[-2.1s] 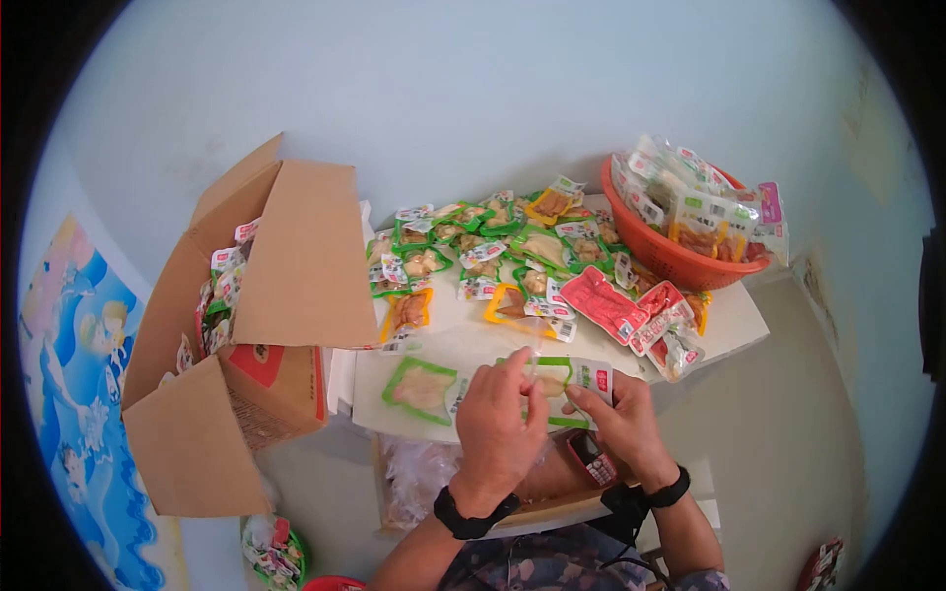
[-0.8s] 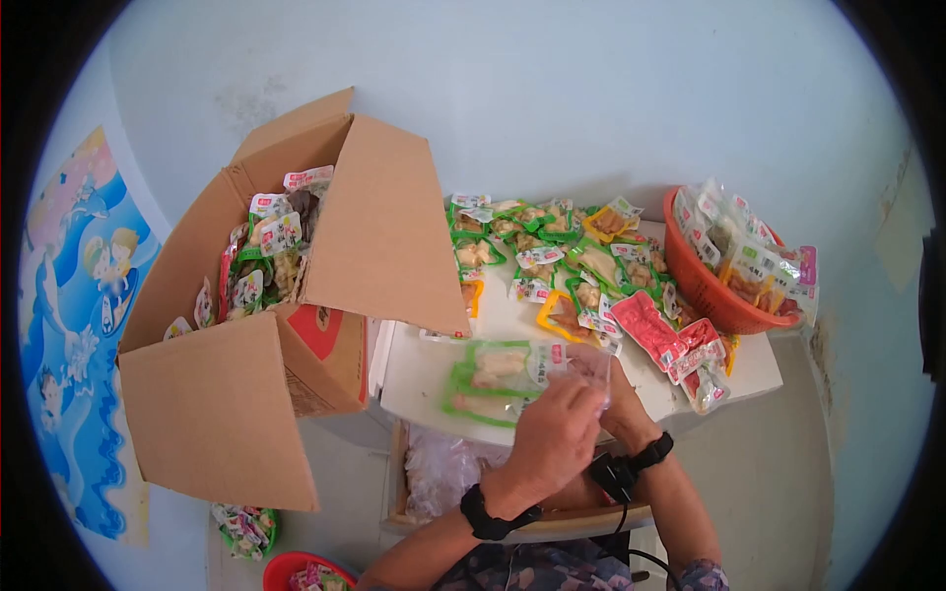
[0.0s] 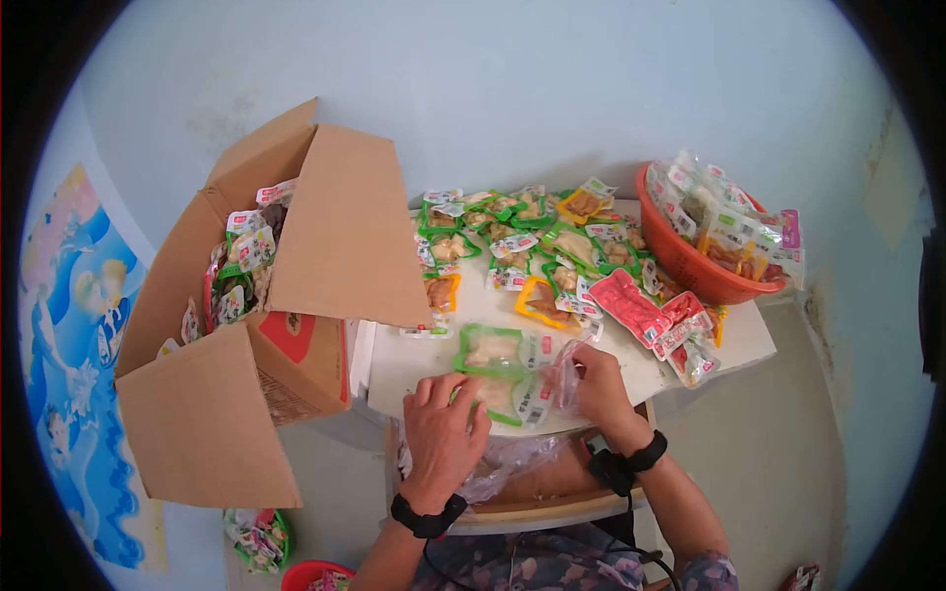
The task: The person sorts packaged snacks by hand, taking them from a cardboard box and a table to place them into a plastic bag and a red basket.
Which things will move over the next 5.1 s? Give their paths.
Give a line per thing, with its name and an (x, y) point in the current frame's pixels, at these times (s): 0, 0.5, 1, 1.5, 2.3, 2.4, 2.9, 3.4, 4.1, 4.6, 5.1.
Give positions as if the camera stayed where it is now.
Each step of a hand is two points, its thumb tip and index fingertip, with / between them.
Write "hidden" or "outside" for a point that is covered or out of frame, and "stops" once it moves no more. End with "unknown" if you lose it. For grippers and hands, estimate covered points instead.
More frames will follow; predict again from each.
clear plastic zip bag: (517, 377) (524, 368) (509, 362) (509, 362) (598, 352) (598, 352) (598, 352) (549, 367) (546, 382) (537, 388) (550, 381)
green-edged snack packet: (503, 350) (504, 344) (504, 344) (504, 344) (504, 344) (504, 344) (504, 344) (504, 344) (514, 354) (515, 348) (524, 352)
green-edged snack packet: (576, 248) (576, 248) (568, 241) (569, 222) (583, 389) (584, 408) (654, 420) (633, 385) (555, 401) (519, 394) (525, 395)
left hand: (479, 412)/(476, 382) (525, 414)/(515, 370) (525, 414)/(519, 369) (526, 415)/(520, 371) (535, 421)/(520, 373) (533, 430)/(519, 380) (570, 439)/(545, 389) (591, 395)/(581, 386) (554, 411)/(537, 379) (490, 416)/(455, 370) (471, 365)/(451, 326)
right hand: (547, 372)/(557, 372) (601, 358)/(603, 362) (567, 253)/(581, 240) (573, 232)/(584, 237) (585, 440)/(572, 411) (599, 454)/(626, 396) (681, 425)/(676, 414) (658, 389)/(653, 380) (592, 406)/(585, 394) (565, 406)/(571, 396) (635, 370)/(634, 374)

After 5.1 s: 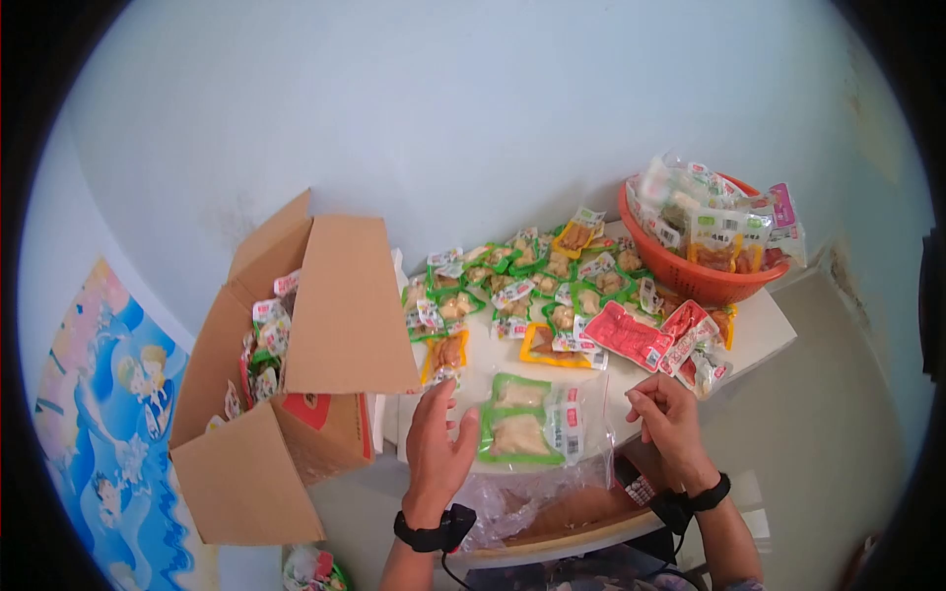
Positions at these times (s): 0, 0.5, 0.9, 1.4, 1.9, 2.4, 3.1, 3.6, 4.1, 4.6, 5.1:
clear plastic zip bag: (544, 424) (544, 424) (544, 424) (544, 424) (544, 424) (544, 424) (541, 416) (522, 418) (548, 422) stops
green-edged snack packet: (529, 434) (529, 434) (529, 434) (529, 434) (529, 434) (529, 434) (529, 434) (502, 436) (516, 441) (522, 434) (521, 429)
green-edged snack packet with red dot: hidden hidden hidden hidden (448, 289) (622, 422) (645, 431) (620, 437) (562, 413) (555, 409) (552, 403)
left hand: (473, 414)/(452, 382) (449, 303)/(435, 284) (433, 298)/(421, 291) (439, 309)/(422, 298) (452, 291)/(443, 286) (610, 430)/(598, 398) (609, 452)/(598, 432) (573, 436)/(572, 427) (608, 481)/(614, 460) (602, 470)/(602, 456) (612, 479)/(613, 466)
right hand: (634, 395)/(634, 399) (626, 403)/(626, 396) (630, 401)/(628, 390) (631, 401)/(629, 391) (638, 392)/(634, 388) (655, 452)/(650, 437) (672, 423)/(663, 427) (632, 426)/(630, 432) (585, 415)/(582, 411) (590, 424)/(607, 400) (600, 434)/(593, 418)

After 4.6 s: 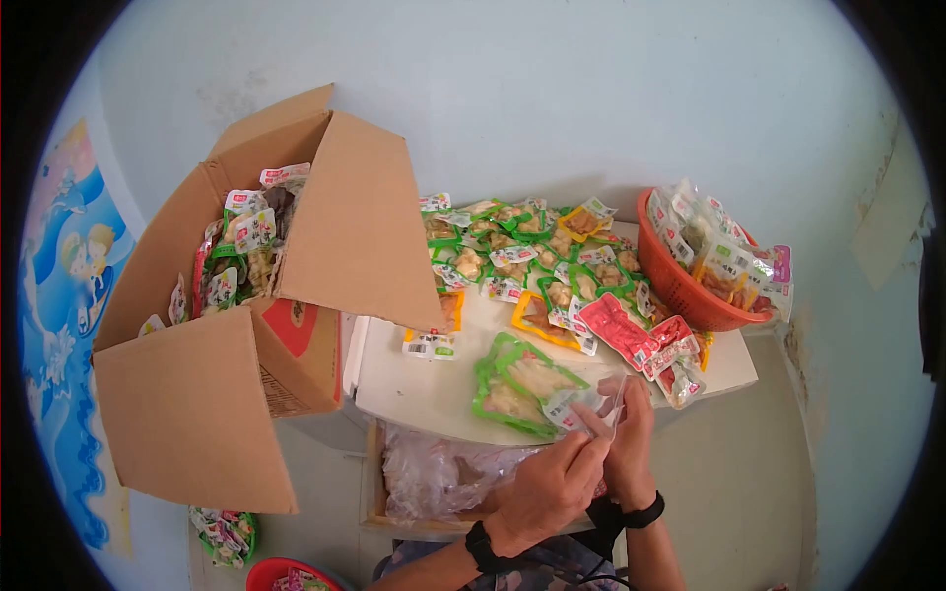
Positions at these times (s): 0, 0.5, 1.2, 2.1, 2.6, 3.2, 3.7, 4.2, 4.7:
clear plastic zip bag: (544, 392) (546, 393) (544, 381) (547, 384) (547, 384) (547, 384) (547, 384) (552, 378) (564, 388)
green-edged snack packet with red dot: (544, 384) (540, 377) (531, 354) stops
green-edged snack packet: (477, 210) (477, 210) (477, 210) (477, 210) (527, 207) (702, 379) (673, 431) (640, 410) (572, 395)
left hand: (599, 455)/(606, 441) (610, 466)/(618, 452) (516, 432)/(521, 412) (469, 261)/(461, 248) (502, 221)/(498, 212) (640, 444)/(652, 408) (593, 449)/(584, 417) (609, 420)/(609, 407) (618, 437)/(629, 419)
right hand: (582, 407)/(605, 387) (588, 419)/(587, 402) (576, 389)/(589, 381) (628, 382)/(623, 382) (632, 382)/(627, 383) (658, 419)/(646, 404) (685, 447)/(688, 432) (665, 419)/(660, 404) (604, 402)/(593, 387)

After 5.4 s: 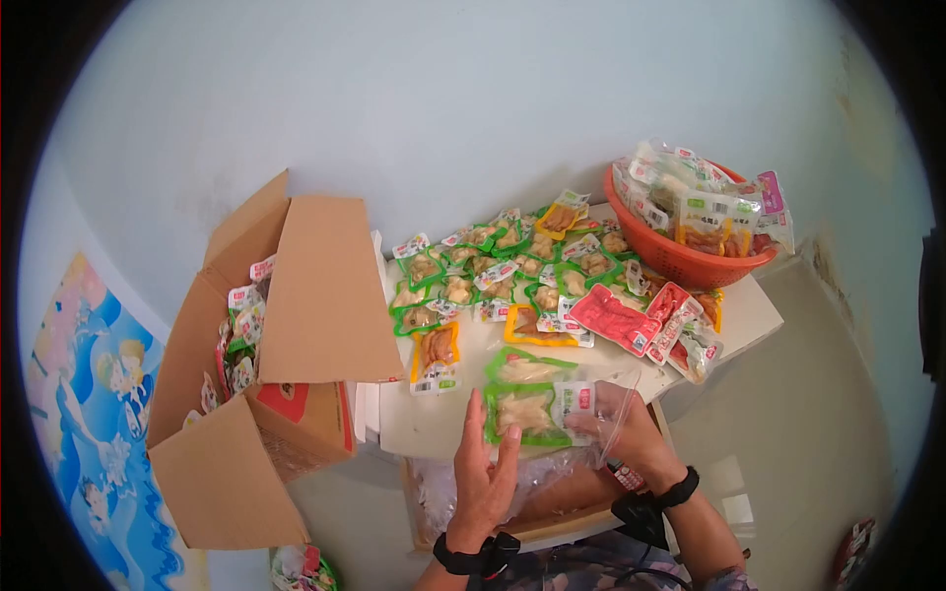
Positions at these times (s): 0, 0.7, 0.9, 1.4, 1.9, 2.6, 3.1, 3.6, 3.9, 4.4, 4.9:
clear plastic zip bag: (559, 402) (592, 389) (592, 389) (592, 389) (592, 389) (592, 389) (577, 391) (569, 387) (560, 392) (549, 390) (543, 398)
green-edged snack packet: hidden hidden hidden (408, 292) (415, 258) (656, 432) (693, 420) (617, 393) (557, 376) (547, 372) (517, 372)
left hand: (511, 429)/(475, 394) (424, 294)/(417, 284) (412, 298)/(403, 292) (419, 303)/(399, 304) (400, 276)/(397, 273) (617, 421)/(620, 408) (632, 437)/(622, 404) (623, 436)/(630, 423) (626, 447)/(638, 431) (607, 429)/(606, 420) (614, 453)/(614, 438)
right hand: (568, 422)/(576, 411) (660, 401)/(657, 403) (665, 405)/(663, 405) (658, 402)/(655, 401) (668, 412)/(664, 409) (678, 445)/(677, 411) (718, 429)/(709, 424) (643, 398)/(634, 396) (586, 381)/(588, 390) (612, 416)/(616, 401) (585, 401)/(577, 378)

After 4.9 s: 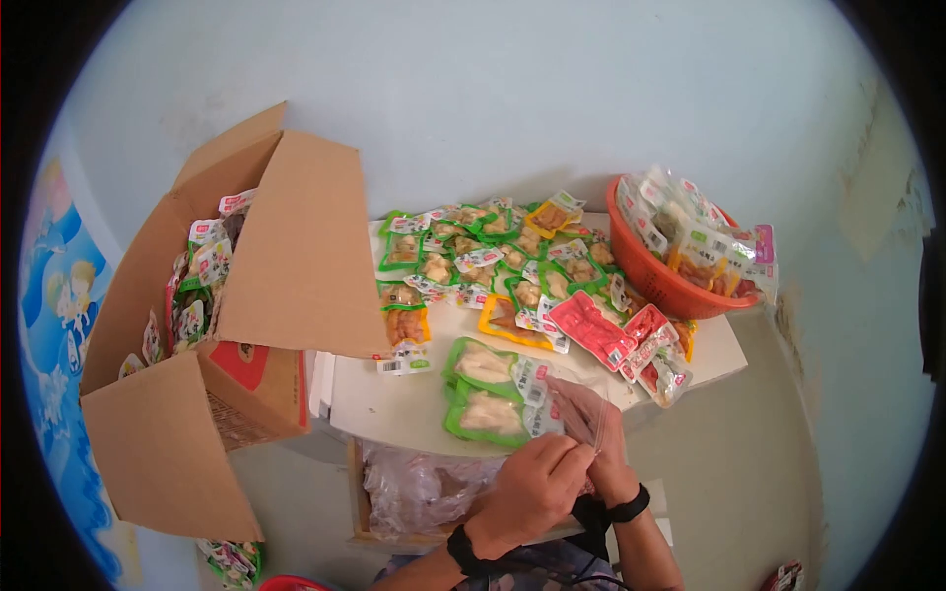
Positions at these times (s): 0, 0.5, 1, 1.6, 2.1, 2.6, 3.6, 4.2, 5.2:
clear plastic zip bag: (523, 399) (538, 400) (510, 340) (465, 343) (465, 340) (469, 335) (519, 353) (519, 366) (493, 358)
left hand: (587, 465)/(592, 450) (558, 475)/(575, 429) (481, 350)/(494, 331) (403, 303)/(426, 293) (460, 366)/(444, 315) (437, 343)/(440, 319) (485, 396)/(483, 346) (498, 418)/(487, 361) (506, 443)/(481, 381)
right hand: (560, 407)/(555, 383) (618, 434)/(616, 417) (609, 420)/(627, 380) (509, 348)/(509, 331) (510, 324)/(509, 323) (524, 357)/(526, 319) (547, 405)/(542, 378) (551, 408)/(538, 386) (551, 379)/(540, 365)

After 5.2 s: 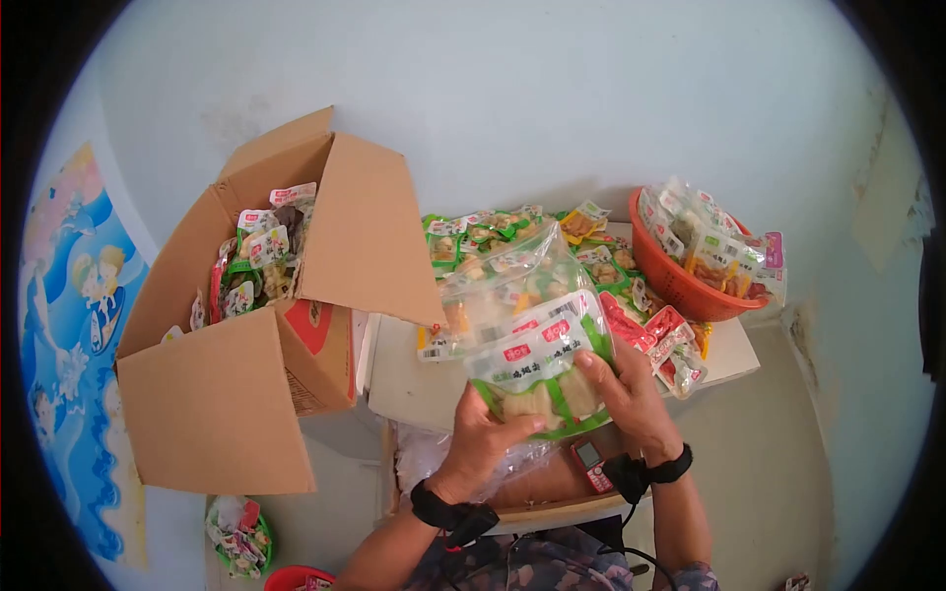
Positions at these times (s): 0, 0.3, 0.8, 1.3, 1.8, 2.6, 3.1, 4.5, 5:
clear plastic zip bag: (532, 337) (541, 330) (549, 340) (562, 347) (571, 342) (587, 343) (572, 358) (568, 368) (553, 351)
left hand: (540, 417)/(519, 362) (534, 404)/(520, 360) (539, 390)/(524, 347) (536, 347)/(542, 331) (527, 302)/(541, 296) (529, 289)/(532, 260) (518, 317)/(510, 257) (551, 399)/(557, 340) (550, 392)/(534, 347)
right hand: (583, 354)/(573, 345) (588, 363)/(576, 335) (582, 375)/(581, 337) (605, 330)/(598, 319) (642, 287)/(632, 296) (646, 306)/(639, 292) (614, 332)/(616, 353) (579, 410)/(574, 369) (574, 371)/(575, 354)

